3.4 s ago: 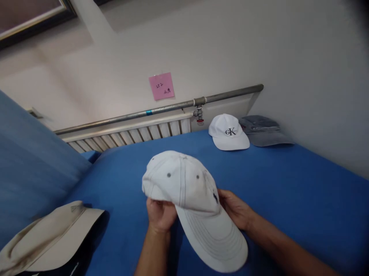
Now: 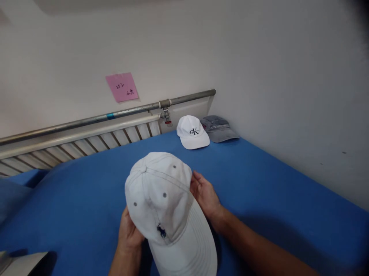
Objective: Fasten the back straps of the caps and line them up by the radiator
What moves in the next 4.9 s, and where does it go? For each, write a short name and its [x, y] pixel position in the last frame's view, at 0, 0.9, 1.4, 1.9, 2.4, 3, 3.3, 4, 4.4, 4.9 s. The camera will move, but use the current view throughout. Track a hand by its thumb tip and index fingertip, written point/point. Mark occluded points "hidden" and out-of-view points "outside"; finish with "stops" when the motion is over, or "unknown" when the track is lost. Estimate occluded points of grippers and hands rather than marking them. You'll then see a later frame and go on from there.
white cap with dark pony logo: [168, 211] [188, 223] [167, 211] [166, 212] [143, 198] [141, 192] [152, 164] [165, 140] stops
left hand: [141, 199]/[142, 191] [170, 203]/[175, 202] [144, 198]/[148, 189] [140, 193]/[143, 186] [115, 194]/[117, 182] [116, 193]/[117, 183] [129, 189]/[141, 184] [145, 183]/[151, 181] stops

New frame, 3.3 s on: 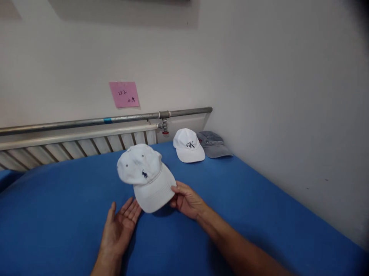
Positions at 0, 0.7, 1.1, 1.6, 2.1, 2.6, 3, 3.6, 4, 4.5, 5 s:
white cap with dark pony logo: [146, 176] [161, 151] stops
beige cap: outside outside outside outside outside outside outside hidden [166, 190] [155, 242] [152, 241]
left hand: [117, 202]/[131, 196] [136, 196]/[142, 193] [137, 195]/[143, 193] [137, 196]/[143, 194] [138, 195]/[144, 193] [119, 202]/[122, 202] outside/[9, 270] [49, 248]/[47, 249] [147, 215]/[148, 213] [112, 204]/[114, 195] [146, 253]/[144, 241]
right hand: [170, 187]/[167, 184] [171, 160]/[173, 160] [174, 165]/[177, 160] [164, 178]/[159, 175] [168, 178]/[163, 176] [160, 197]/[157, 197] [160, 200]/[158, 202] [163, 203]/[160, 204] [176, 201]/[172, 187] [172, 205]/[176, 208] [173, 201]/[170, 205]

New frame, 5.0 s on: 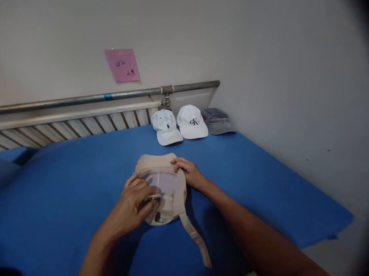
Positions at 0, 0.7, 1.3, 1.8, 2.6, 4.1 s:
beige cap: [163, 189] [147, 189] [149, 190] [147, 186] [149, 185] [151, 186]
left hand: [156, 204]/[154, 195] [135, 181]/[134, 179] [137, 186]/[138, 187] [137, 183]/[136, 185] [139, 183]/[139, 184] [137, 188]/[141, 181]
right hand: [178, 170]/[175, 173] [165, 247]/[160, 254] [160, 172]/[160, 175] [156, 175]/[155, 184] [154, 181]/[151, 184] [154, 185]/[150, 184]

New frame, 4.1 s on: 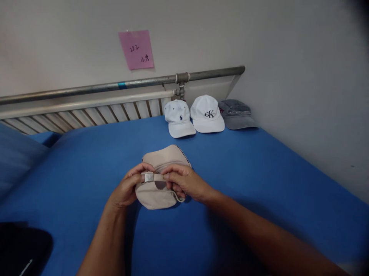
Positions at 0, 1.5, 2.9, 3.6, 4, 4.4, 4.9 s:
beige cap: [163, 178] [164, 178] [168, 181] [170, 182] stops
left hand: [148, 178]/[152, 171] [156, 178]/[155, 168] [161, 186]/[158, 176] [164, 188]/[160, 179] [158, 191]/[156, 182] [160, 185]/[156, 194] [160, 184]/[156, 192]
right hand: [165, 176]/[161, 175] [166, 177]/[165, 171] [169, 185]/[169, 177] [168, 186]/[169, 180] [164, 192]/[161, 186] [172, 193]/[163, 191] [173, 192]/[166, 187]

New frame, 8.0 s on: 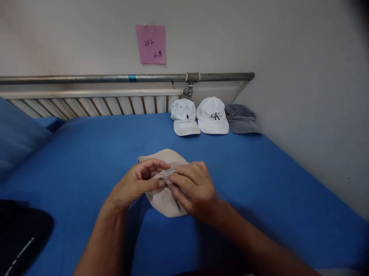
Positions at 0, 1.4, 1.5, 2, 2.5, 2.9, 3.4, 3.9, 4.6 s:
beige cap: [167, 182] [168, 182] [169, 182] [169, 182] [168, 180] [171, 178] [174, 176] [175, 174] [176, 178]
left hand: [167, 182]/[168, 167] [169, 176]/[168, 167] [170, 176]/[169, 167] [174, 178]/[172, 170] [170, 173]/[167, 167] [171, 172]/[168, 167] [170, 171]/[165, 166] [169, 171]/[162, 168] [168, 179]/[168, 176]
right hand: [175, 184]/[169, 181] [182, 180]/[179, 184] [184, 179]/[179, 186] [179, 182]/[179, 187] [178, 184]/[176, 181] [180, 180]/[175, 179] [180, 178]/[170, 172] [179, 178]/[169, 172] [179, 186]/[173, 176]

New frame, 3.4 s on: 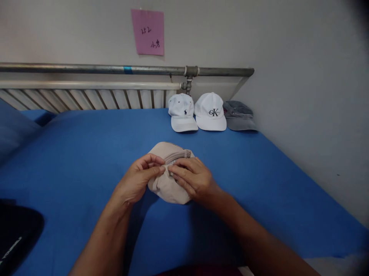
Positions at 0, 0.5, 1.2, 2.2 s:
left hand: [168, 167]/[162, 162] [166, 167]/[159, 164] [166, 176]/[166, 173] [168, 189]/[166, 195]
right hand: [178, 175]/[168, 169] [176, 174]/[167, 169] [176, 183]/[170, 173] [173, 192]/[172, 185]

